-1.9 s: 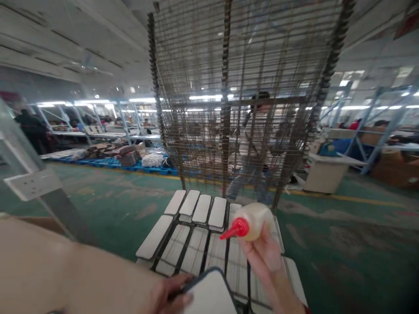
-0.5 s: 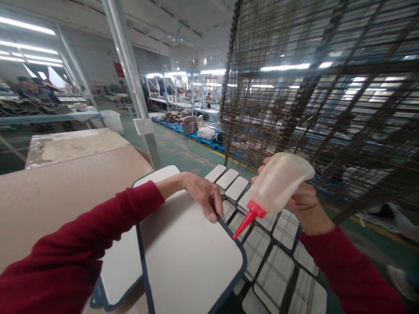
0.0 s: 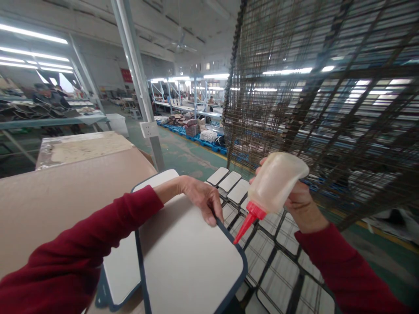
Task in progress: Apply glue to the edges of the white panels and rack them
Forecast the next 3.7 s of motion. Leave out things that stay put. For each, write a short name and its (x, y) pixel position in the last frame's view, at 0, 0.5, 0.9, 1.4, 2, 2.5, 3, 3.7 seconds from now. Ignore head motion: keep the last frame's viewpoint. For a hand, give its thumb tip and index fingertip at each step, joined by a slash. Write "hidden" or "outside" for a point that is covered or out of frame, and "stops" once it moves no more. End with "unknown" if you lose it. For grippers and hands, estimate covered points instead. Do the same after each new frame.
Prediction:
translucent glue bottle with red nozzle: (274, 185) (263, 183) (263, 187) (264, 189) (265, 193) (268, 193) (274, 193) (277, 192)
white panel with dark blue border: (187, 255) (185, 258) (184, 266) (182, 274) (178, 274) (172, 265) (171, 249) (167, 239)
left hand: (214, 231)/(226, 234) (214, 235)/(226, 236) (214, 241)/(227, 241) (215, 247)/(226, 245) (212, 247)/(221, 245) (204, 239)/(216, 237) (198, 217)/(207, 217) (193, 205)/(198, 210)
right hand: (286, 184)/(265, 161) (277, 180)/(261, 167) (274, 184)/(258, 171) unknown

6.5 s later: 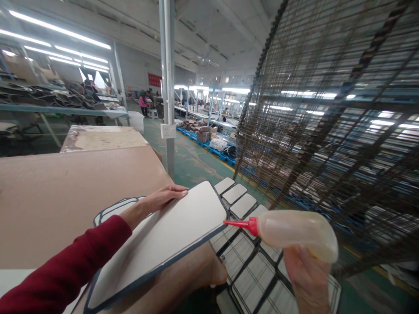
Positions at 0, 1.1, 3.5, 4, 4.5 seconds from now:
translucent glue bottle with red nozzle: (293, 232) (284, 223) hidden (270, 232) (271, 233)
white panel with dark blue border: (167, 237) (179, 241) (188, 232) (194, 223) (195, 217)
left hand: (189, 195)/(194, 197) (190, 195)/(189, 199) (201, 183)/(198, 185) (202, 178)/(202, 179) (200, 175)/(203, 176)
right hand: (288, 239)/(294, 231) (279, 226)/(291, 218) unknown

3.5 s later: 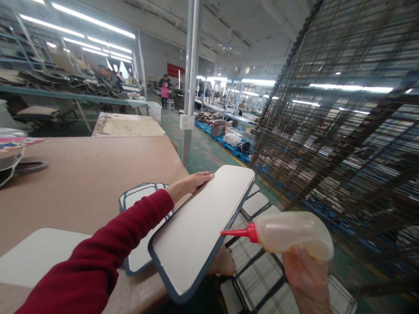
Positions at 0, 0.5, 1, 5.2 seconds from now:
white panel with dark blue border: (203, 222) (208, 214) (209, 209) hidden
left hand: (218, 177)/(214, 178) (219, 172)/(218, 173) (217, 169)/(219, 170) unknown

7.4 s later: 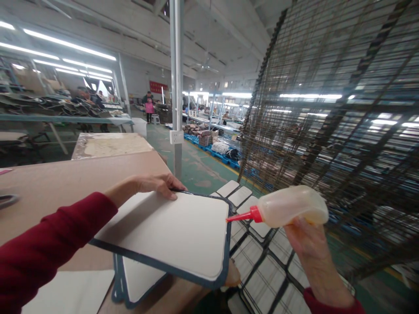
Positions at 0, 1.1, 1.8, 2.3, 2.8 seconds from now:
translucent glue bottle with red nozzle: (289, 207) (289, 218) (289, 224) (288, 225) hidden
white panel with dark blue border: (170, 229) (166, 226) (162, 224) (160, 221) (158, 219)
left hand: (178, 201)/(190, 202) (172, 198)/(184, 199) (168, 198)/(180, 199) (164, 197)/(177, 197) (165, 195)/(176, 191)
right hand: (294, 211)/(300, 193) (293, 223)/(292, 199) (294, 233)/(293, 198) (293, 234)/(296, 202) unknown

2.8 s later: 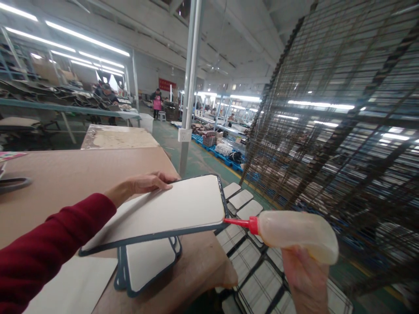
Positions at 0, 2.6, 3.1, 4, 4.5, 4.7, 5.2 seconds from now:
translucent glue bottle with red nozzle: hidden (247, 235) (239, 245) (238, 231) (306, 199) (303, 195) (292, 209)
white panel with dark blue border: (165, 213) (180, 216) (183, 210) (180, 208) (165, 220) (161, 223) (164, 218)
left hand: (173, 190)/(183, 188) (181, 192)/(184, 190) (184, 187)/(185, 186) (183, 185)/(184, 183) (174, 190)/(182, 186) stops

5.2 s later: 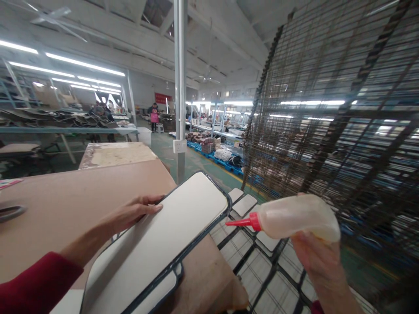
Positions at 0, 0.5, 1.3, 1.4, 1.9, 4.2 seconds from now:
translucent glue bottle with red nozzle: (295, 218) (292, 218) (281, 212) (278, 216) (283, 214) hidden
white panel with dark blue border: (159, 240) (174, 244) (172, 249) (171, 249) (171, 251) (179, 224)
left hand: (166, 209)/(177, 202) (177, 213)/(185, 205) (175, 215)/(183, 206) (175, 215)/(182, 206) (173, 216)/(180, 206) (172, 200)/(174, 195)
right hand: (299, 223)/(306, 199) (290, 223)/(311, 207) (281, 217)/(299, 203) (279, 222)/(295, 207) (282, 219)/(297, 206) unknown

